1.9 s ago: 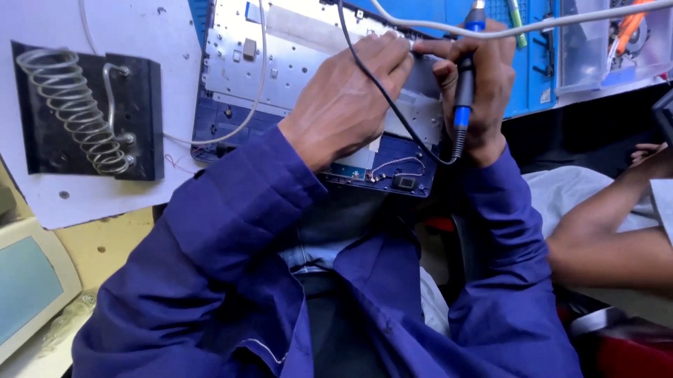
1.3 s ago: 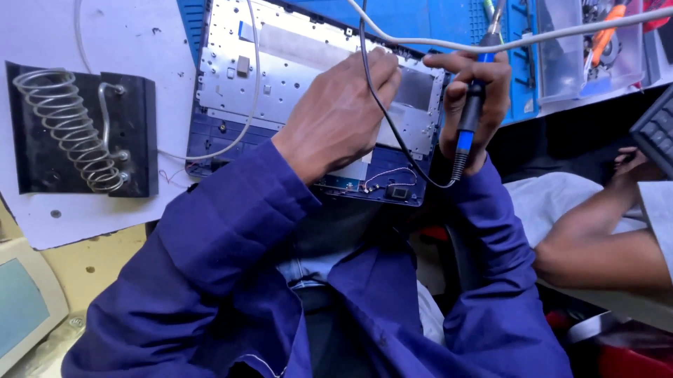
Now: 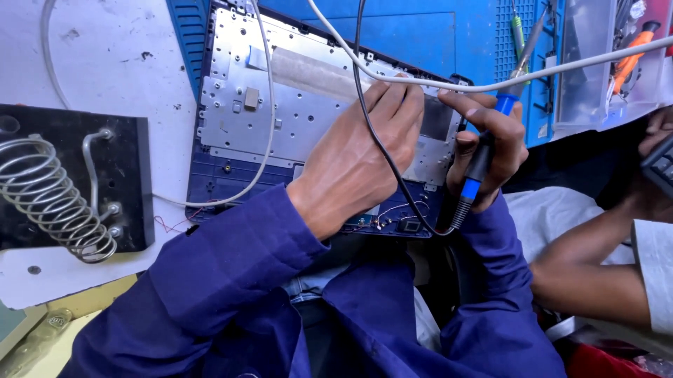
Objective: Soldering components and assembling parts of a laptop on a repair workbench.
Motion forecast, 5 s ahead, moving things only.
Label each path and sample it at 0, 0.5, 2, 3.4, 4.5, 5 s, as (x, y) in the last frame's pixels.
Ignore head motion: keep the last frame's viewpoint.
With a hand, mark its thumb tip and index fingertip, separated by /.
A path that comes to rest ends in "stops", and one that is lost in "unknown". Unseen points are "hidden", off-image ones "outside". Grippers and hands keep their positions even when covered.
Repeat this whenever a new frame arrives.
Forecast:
blue and black soldering iron: (488, 145) (468, 140) hidden outside outside outside
laptop keyboard top case: (321, 128) (322, 129) (349, 149) (308, 150) (333, 132) (331, 132)
left hand: (407, 126)/(415, 100) (411, 128)/(415, 99) (399, 144)/(418, 111) (393, 119)/(397, 114) (397, 132)/(421, 100) (395, 133)/(418, 99)
right hand: (465, 139)/(471, 119) (441, 133)/(451, 124) unknown

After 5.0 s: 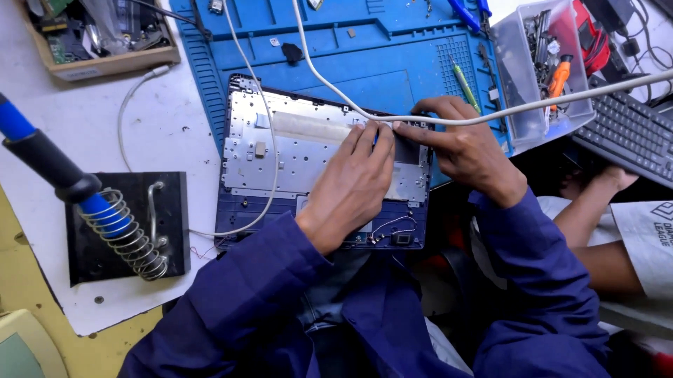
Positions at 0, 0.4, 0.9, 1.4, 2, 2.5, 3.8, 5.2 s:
laptop keyboard top case: (326, 170) (328, 170) (336, 170) (325, 180) (330, 184) (333, 169) stops
left hand: (376, 163)/(391, 135) (376, 162)/(393, 136) (385, 167)/(400, 125) (388, 175)/(406, 135) (387, 174)/(405, 136) (381, 167)/(396, 130) (388, 161)/(401, 135) (385, 161)/(397, 136)
right hand: (426, 129)/(393, 130) (430, 127)/(396, 128) (454, 133)/(400, 121) (433, 134)/(409, 118) (425, 145)/(411, 129) (445, 126)/(403, 123) (449, 127)/(404, 126) (429, 136)/(413, 123)

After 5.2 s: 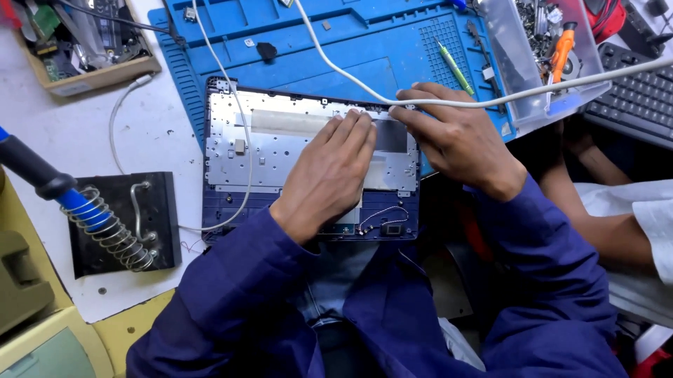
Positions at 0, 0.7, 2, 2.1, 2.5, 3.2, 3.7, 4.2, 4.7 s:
laptop keyboard top case: (311, 166) (312, 165) (312, 145) (312, 150) (312, 155) (309, 160) (311, 164) (321, 168) (329, 171)
left hand: (359, 153)/(375, 127) (369, 163)/(371, 129) (375, 151)/(375, 113) (375, 156)/(377, 112) (386, 184)/(374, 140) (357, 166)/(338, 123) (338, 171)/(339, 121) (361, 166)/(349, 125) (366, 170)/(358, 126)
right hand: (408, 125)/(390, 113) (387, 151)/(370, 133) (376, 122)/(352, 117) (376, 124)/(353, 117) (370, 130)/(355, 119) (355, 156)/(339, 121) (375, 233)/(365, 193) (419, 206)/(380, 179) (397, 225)/(375, 182)

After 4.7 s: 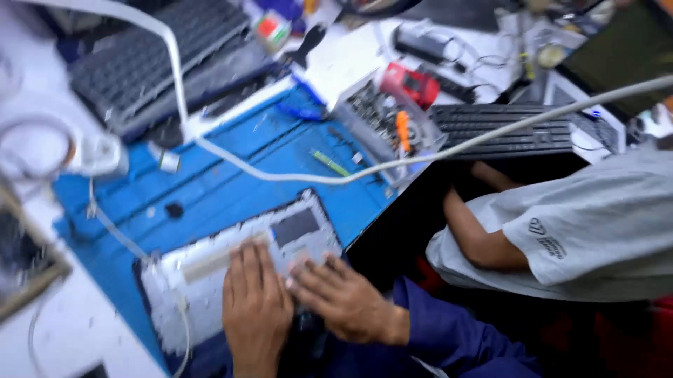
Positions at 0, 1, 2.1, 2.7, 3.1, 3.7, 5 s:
laptop keyboard top case: (247, 289) (247, 264) (367, 297) (286, 295) (249, 286) (231, 293) (360, 306)
right hand: (321, 310)/(289, 282) (296, 301)/(279, 276) (416, 279)/(388, 260) (321, 253)/(307, 237) (363, 226)/(351, 211) (365, 260)/(363, 245) (414, 304)/(386, 249)

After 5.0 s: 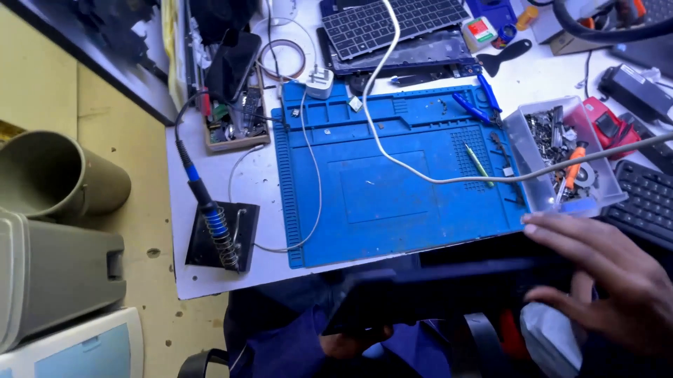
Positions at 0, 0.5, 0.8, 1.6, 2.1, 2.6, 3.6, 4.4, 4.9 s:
blue and black soldering iron: (201, 194) (201, 194) (201, 194) (201, 194) (171, 211) (199, 198) (188, 202) (184, 247) (184, 247)
laptop keyboard top case: (447, 292) (474, 306) (448, 236) (404, 218) (398, 222) stops
black soldering iron stand with coil: (224, 236) (224, 236) (224, 236) (210, 254) (192, 259) (201, 244) (194, 253) (206, 275) (206, 275)
white charger plug with cable: (320, 83) (320, 83) (320, 83) (320, 83) (320, 83) (325, 79) (405, 117) outside outside
left hand: (389, 333)/(388, 306) (346, 278)/(328, 233) (274, 277)/(225, 280) (240, 281)/(159, 284) (223, 282)/(154, 303) (234, 269)/(164, 283) (232, 273)/(164, 282) outside outside
right hand: (525, 298)/(527, 230) outside/(480, 319) (437, 276)/(432, 270) (402, 290)/(397, 261) (333, 189)/(315, 185) (358, 72)/(362, 74) (373, 127)/(391, 119) outside outside

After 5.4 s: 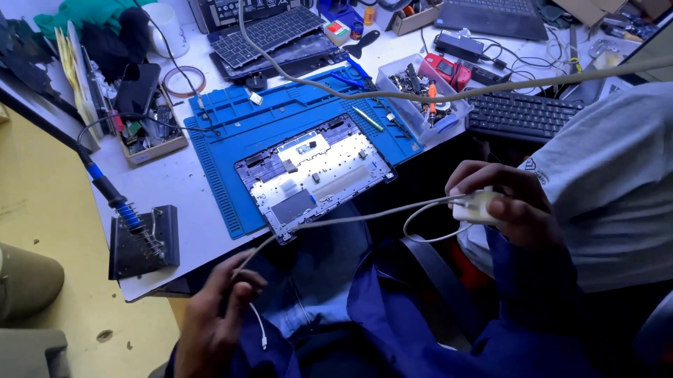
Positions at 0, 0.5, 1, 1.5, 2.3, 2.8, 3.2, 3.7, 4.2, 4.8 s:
white charger plug with cable: (475, 206) (437, 231) (421, 241) (399, 233) (382, 228) (358, 246) (352, 253) (350, 259) (354, 233) (346, 253)
left hand: (243, 281)/(248, 254) outside/(348, 268) (347, 262)/(350, 267) (333, 264)/(345, 251) (323, 250)/(334, 238) (329, 246)/(342, 235) (325, 239)/(342, 236) (333, 244)/(351, 245) (346, 246)/(353, 233) (330, 274)/(326, 250)
right hand: (490, 212)/(456, 199) (421, 237)/(409, 223) (406, 256)/(395, 224) (410, 248)/(393, 220) (391, 246)/(372, 210) (371, 248)/(359, 223) (349, 272)/(338, 234) (343, 269)/(332, 251) (347, 242)/(343, 232) (351, 253)/(342, 235)

